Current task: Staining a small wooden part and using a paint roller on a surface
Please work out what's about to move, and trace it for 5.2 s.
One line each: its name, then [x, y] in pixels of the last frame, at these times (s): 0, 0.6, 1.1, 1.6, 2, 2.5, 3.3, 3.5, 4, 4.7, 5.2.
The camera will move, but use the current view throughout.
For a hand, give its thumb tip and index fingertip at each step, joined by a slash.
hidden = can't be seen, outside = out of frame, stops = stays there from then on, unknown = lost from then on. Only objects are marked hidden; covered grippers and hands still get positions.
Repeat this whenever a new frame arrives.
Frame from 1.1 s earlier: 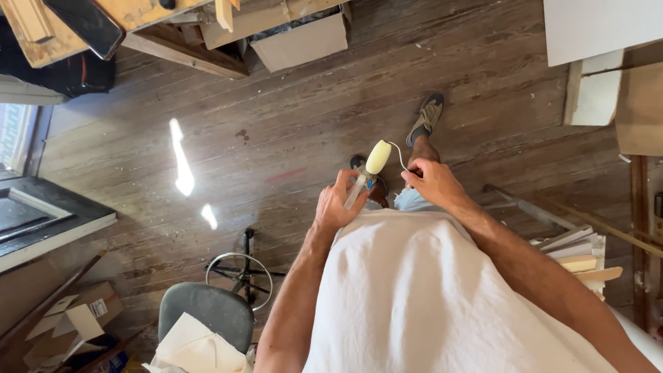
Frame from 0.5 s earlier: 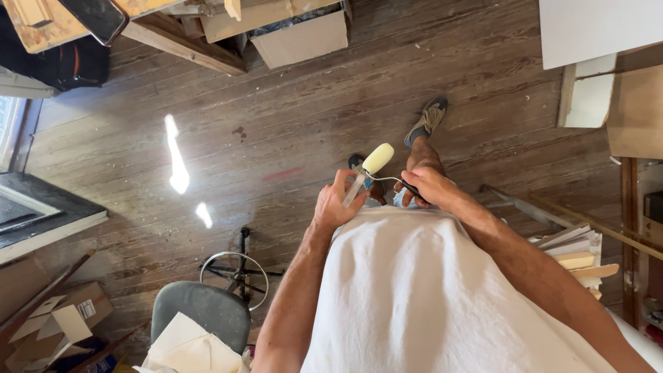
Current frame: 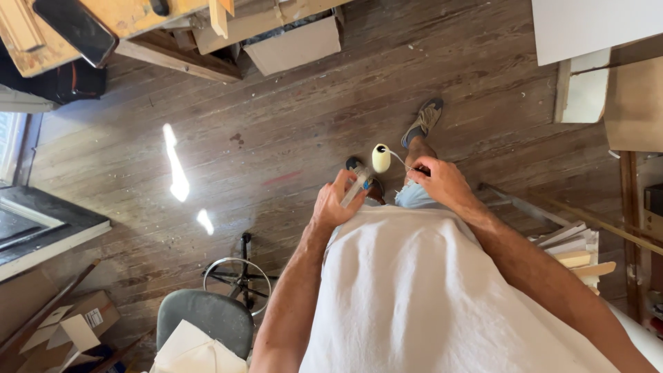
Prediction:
small yellow foam paint roller: [381, 159] [402, 137] [414, 125] [462, 118] [515, 62] outside outside outside outside outside outside
clear plastic spray bottle: [353, 191] [367, 158] [366, 171] [361, 136] [299, 61] [289, 17] [266, 62] [267, 58] [266, 49] stops
left hand: [366, 195]/[357, 179] [386, 160]/[377, 144] [398, 170]/[392, 149] [379, 131]/[369, 118] [301, 36]/[287, 43] outside/[255, 6] [284, 52]/[273, 71] [284, 53]/[268, 78] [271, 43]/[259, 45] [327, 95]/[328, 115] [427, 84]/[417, 97]
right hand: [409, 171]/[411, 168] [433, 149]/[428, 155] [422, 145]/[425, 157] [471, 134]/[479, 144] [530, 80]/[533, 98] outside outside outside outside outside outside

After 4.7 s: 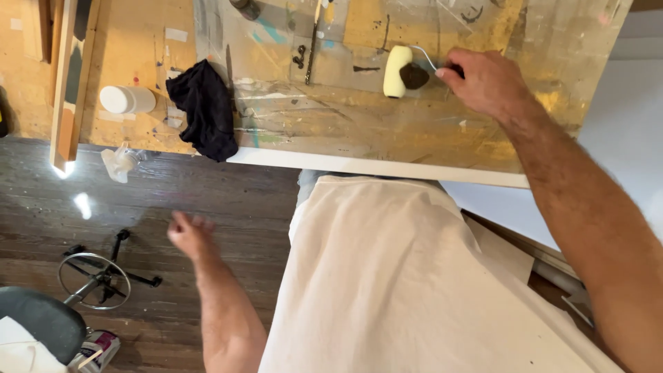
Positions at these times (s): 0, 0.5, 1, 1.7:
small yellow foam paint roller: [398, 72] [397, 71] [415, 75] [387, 77]
left hand: [177, 214]/[181, 221] [277, 224]/[274, 222] [278, 211]/[273, 208] [287, 209]/[283, 206]
right hand: [442, 74]/[452, 78] [442, 69]/[449, 72] [455, 75]/[466, 80] [432, 80]/[439, 84]

